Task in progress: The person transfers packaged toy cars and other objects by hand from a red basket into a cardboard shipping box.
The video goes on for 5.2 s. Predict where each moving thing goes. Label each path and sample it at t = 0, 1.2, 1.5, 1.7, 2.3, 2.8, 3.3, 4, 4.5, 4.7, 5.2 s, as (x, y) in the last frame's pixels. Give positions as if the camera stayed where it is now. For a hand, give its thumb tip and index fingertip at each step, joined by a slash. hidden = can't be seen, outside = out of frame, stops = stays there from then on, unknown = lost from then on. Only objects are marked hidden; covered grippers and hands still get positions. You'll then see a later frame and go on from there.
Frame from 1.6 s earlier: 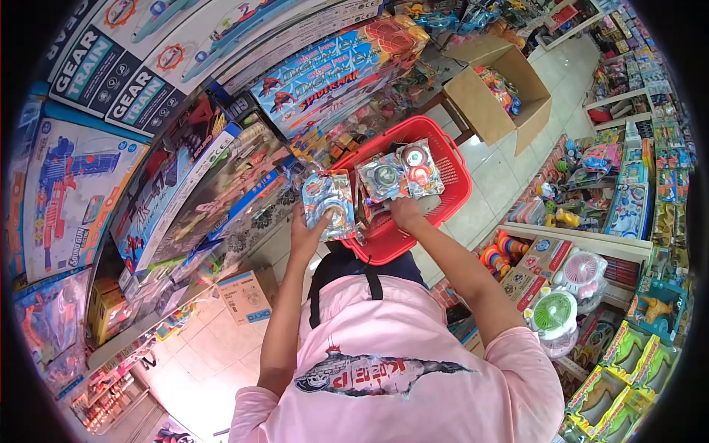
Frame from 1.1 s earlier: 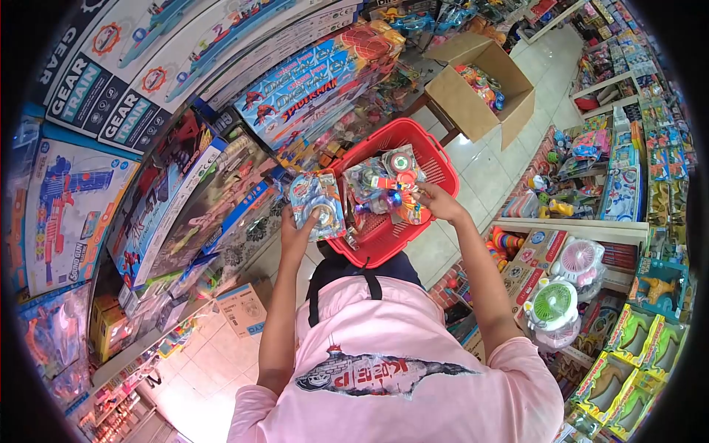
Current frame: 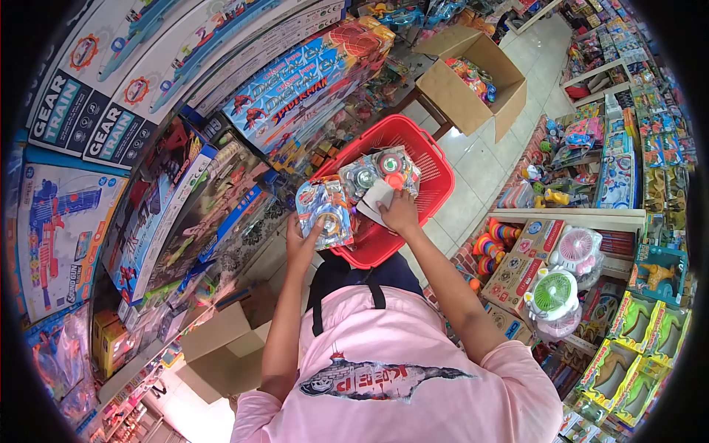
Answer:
blue yo-yo blister pack: (325, 213) (329, 191) (332, 187) (329, 188) (326, 192) (319, 196) (318, 203) (315, 200) (316, 189) (314, 188) (327, 186)
red plastic basket: (382, 192) (382, 192) (382, 192) (382, 192) (382, 192) (382, 192) (382, 192) (403, 202) (396, 179) stops
left hand: (321, 220)/(308, 209) (325, 198)/(310, 190) (330, 195)/(316, 189) (328, 195)/(314, 189) (326, 199)/(311, 194) (319, 206)/(304, 201) (318, 212)/(302, 207) (315, 208)/(299, 204) (316, 197)/(298, 194) (313, 197)/(294, 193) (328, 196)/(311, 190)
right hand: (381, 201)/(394, 194) (382, 218)/(378, 197) (369, 170)/(367, 160) (362, 166)/(364, 160) (381, 210)/(394, 206) (370, 202)/(375, 207) (351, 191)/(347, 185) (390, 189)/(386, 180) (371, 209)/(360, 200) (390, 202)/(380, 184) (381, 198)/(385, 175)

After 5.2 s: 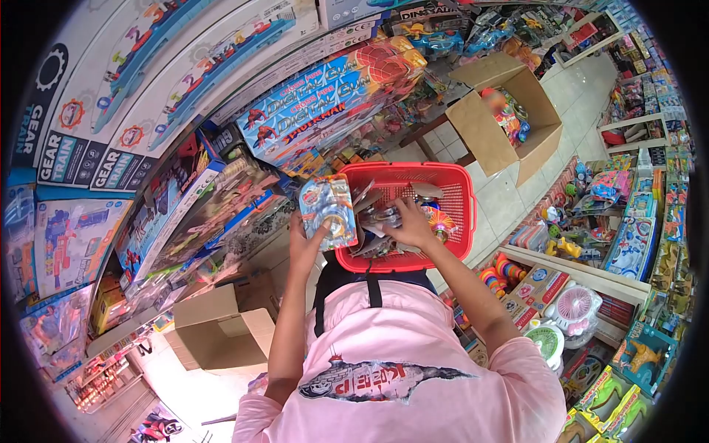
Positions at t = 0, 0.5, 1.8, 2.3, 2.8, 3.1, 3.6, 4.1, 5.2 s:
blue yo-yo blister pack: (329, 212) (375, 215) hidden hidden hidden hidden hidden hidden hidden
orange and yellow yo-yo pack: hidden hidden (423, 152) (429, 189) (471, 211) (503, 225) (552, 220) (564, 189) (492, 127)
orange and yellow yo-yo pack: hidden hidden (348, 195) (369, 213) (413, 234) (466, 244) (515, 230) (520, 179) (476, 143)
left hand: (328, 223)/(314, 212) (362, 214)/(354, 215) (337, 207)/(333, 202) (336, 202)/(343, 203) (384, 221)/(392, 215) (452, 230)/(460, 228) (508, 221)/(514, 220) (513, 173)/(519, 173) (475, 152)/(469, 144)
right hand: (383, 229)/(392, 205) (401, 202)/(409, 188) (475, 148)/(448, 157) (485, 193)/(452, 199) (510, 228)/(489, 227) (542, 235)/(523, 232) (572, 247)/(557, 231) (583, 195)/(567, 187) (511, 121)/(504, 114)

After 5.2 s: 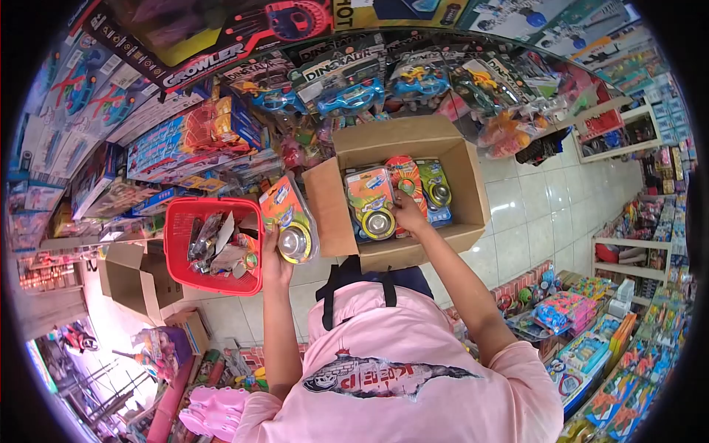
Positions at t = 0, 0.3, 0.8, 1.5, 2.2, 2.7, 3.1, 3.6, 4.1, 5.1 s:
orange and yellow yo-yo pack: (288, 219) (290, 228) (302, 231) (307, 236) (309, 234) (323, 226) (378, 206) (444, 196) stops
left hand: (274, 228)/(279, 218) (277, 236)/(281, 225) (289, 239)/(290, 229) (294, 242)/(295, 232) (297, 240)/(296, 229) (313, 232)/(310, 222) (371, 209)/(361, 201) (447, 204)/(426, 198) (436, 221)/(427, 217) (380, 304)/(380, 302)
right hand: (385, 204)/(385, 193) (383, 212)/(382, 206) (379, 214)/(380, 209) (383, 215)/(382, 218) (385, 216)/(385, 220) (387, 219)/(394, 228) (409, 215)/(407, 221) (450, 206)/(457, 191) (447, 220)/(447, 208) (411, 280)/(404, 273)

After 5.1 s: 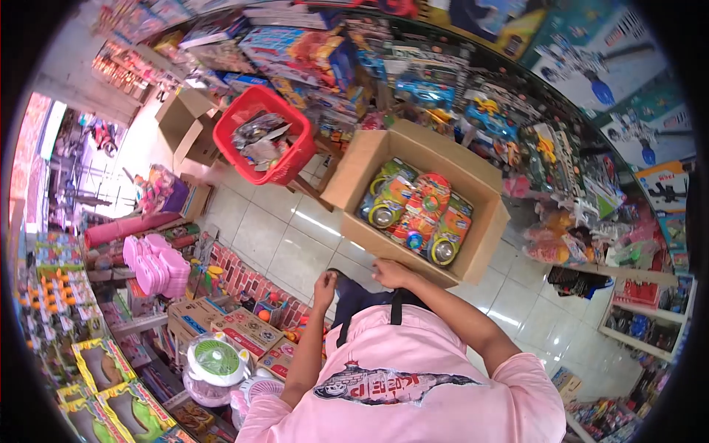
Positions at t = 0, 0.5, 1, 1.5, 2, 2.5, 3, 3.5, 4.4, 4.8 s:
red rounded pack with green yo-yo: hidden (269, 161) (269, 161) (269, 161) (269, 161) (269, 161) (250, 142) (278, 163) (258, 171) (282, 228)
white and orange yo-yo pack: hidden hidden hidden hidden (245, 141) (251, 147) (232, 136) (222, 158) (220, 207) (248, 253)
left hand: (335, 273)/(337, 274) (294, 325)/(298, 328) (278, 313)/(283, 315) (256, 261)/(260, 266) (223, 159)/(230, 158) (255, 146)/(265, 147) (232, 137)/(235, 135) (218, 161)/(223, 159) (216, 208)/(220, 204) (244, 256)/(248, 250)
right hand: (372, 275)/(373, 265) (399, 279)/(407, 281) (326, 243)/(333, 240) (317, 171)/(319, 172) (274, 129)/(276, 126) (263, 147)/(264, 142) (237, 143)/(237, 140) (270, 169)/(295, 151) (253, 169)/(263, 163) (279, 233)/(291, 225)

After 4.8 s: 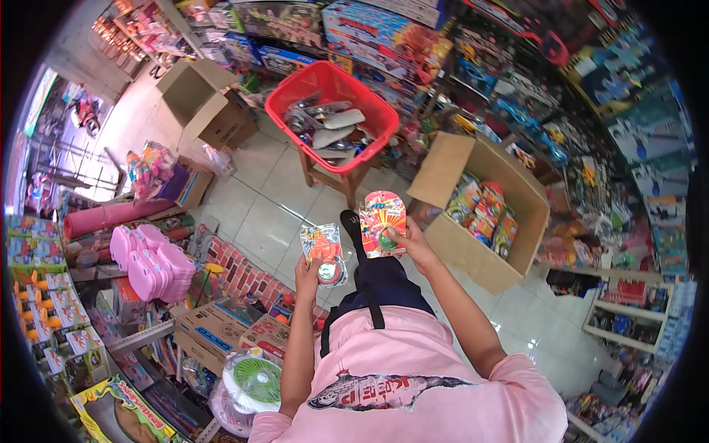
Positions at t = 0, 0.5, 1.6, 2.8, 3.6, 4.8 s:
red rounded pack with green yo-yo: (383, 225) (452, 263) (482, 228) (482, 238) stops
white and orange yo-yo pack: (323, 254) (383, 256) (474, 193) (500, 205) (514, 201) (499, 212)
left hand: (319, 257)/(320, 250) (379, 256)/(379, 252) (481, 196)/(473, 188) (497, 211)/(491, 200) (509, 211)/(500, 195) (497, 214)/(488, 208)
right hand: (389, 231)/(390, 222) (459, 273)/(461, 263) (486, 237)/(493, 236) (507, 209)/(507, 212) (521, 214)/(530, 207) (507, 221)/(510, 222)

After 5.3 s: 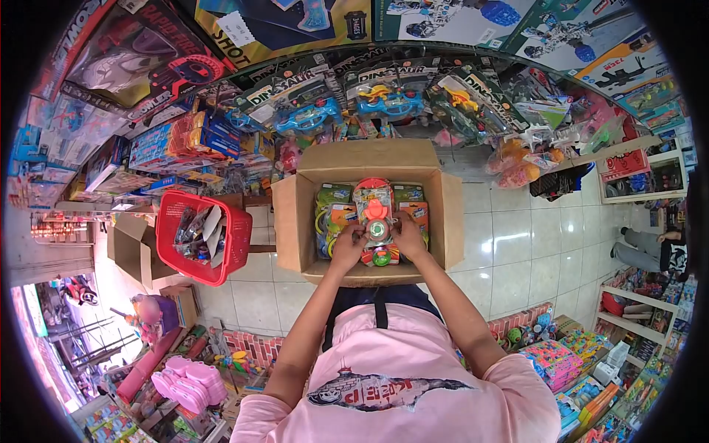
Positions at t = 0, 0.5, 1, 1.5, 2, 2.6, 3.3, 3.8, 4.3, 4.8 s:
left hand: (368, 235)/(361, 227) (337, 227)/(332, 219) (304, 309)/(302, 310) (300, 338)/(303, 338) (290, 371)/(294, 373) (274, 366)/(278, 366) (172, 288)/(175, 289) (191, 257)/(192, 254) (200, 257)/(197, 258) (182, 251)/(184, 249)
right hand: (393, 227)/(395, 216) (414, 221)/(415, 212) (444, 261)/(445, 259) (390, 303)/(396, 302) (338, 307)/(341, 305) (323, 311)/(330, 310) (240, 190)/(251, 187) (212, 251)/(210, 251) (207, 252)/(208, 255) (190, 254)/(197, 251)

